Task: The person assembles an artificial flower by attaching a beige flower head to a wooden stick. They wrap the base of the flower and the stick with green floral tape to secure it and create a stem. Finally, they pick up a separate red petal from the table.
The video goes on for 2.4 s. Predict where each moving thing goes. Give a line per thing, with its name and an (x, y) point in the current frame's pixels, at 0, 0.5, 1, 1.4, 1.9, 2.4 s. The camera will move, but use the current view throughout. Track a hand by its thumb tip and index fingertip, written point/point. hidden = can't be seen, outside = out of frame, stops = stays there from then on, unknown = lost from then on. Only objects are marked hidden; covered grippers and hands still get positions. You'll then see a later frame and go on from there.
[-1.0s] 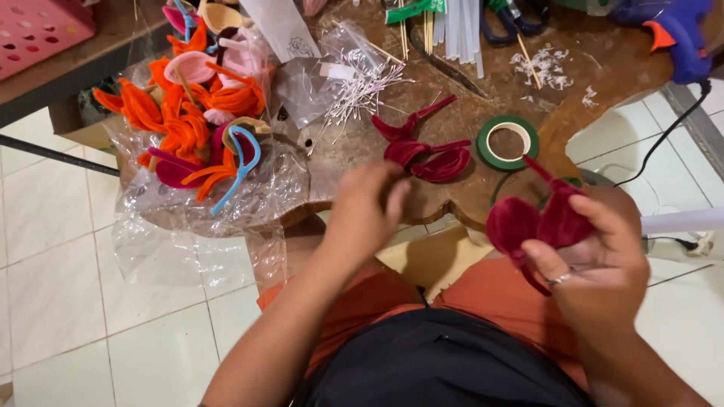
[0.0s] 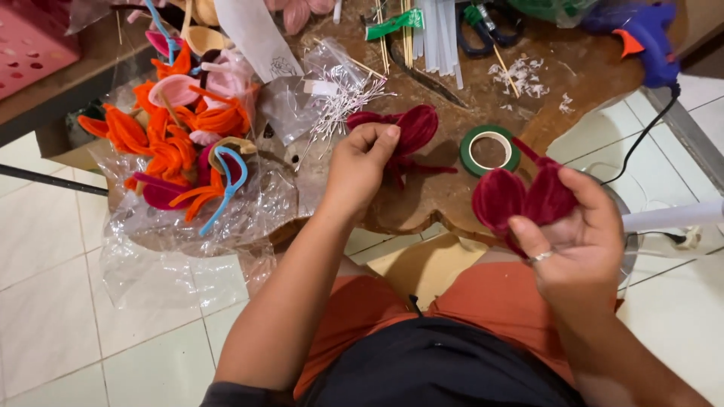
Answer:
bunch of dark red petals: (524, 200) (432, 144) (412, 148) (428, 145) (432, 140) (444, 160)
dark red pipe-cleaner petal: (415, 128) (328, 134) hidden hidden hidden hidden
dark red pipe-cleaner petal: (365, 120) (365, 120) (365, 120) (352, 139) (324, 121) (392, 258)
left hand: (394, 128)/(399, 140) (311, 140)/(317, 139) (370, 128)/(361, 104) (366, 143)/(366, 136) (340, 129)/(342, 123) (419, 205)/(425, 205)
right hand: (514, 221)/(559, 174) (434, 149)/(431, 107) (405, 178)/(401, 150) (417, 181)/(415, 157) (416, 176)/(414, 154) (435, 236)/(431, 211)

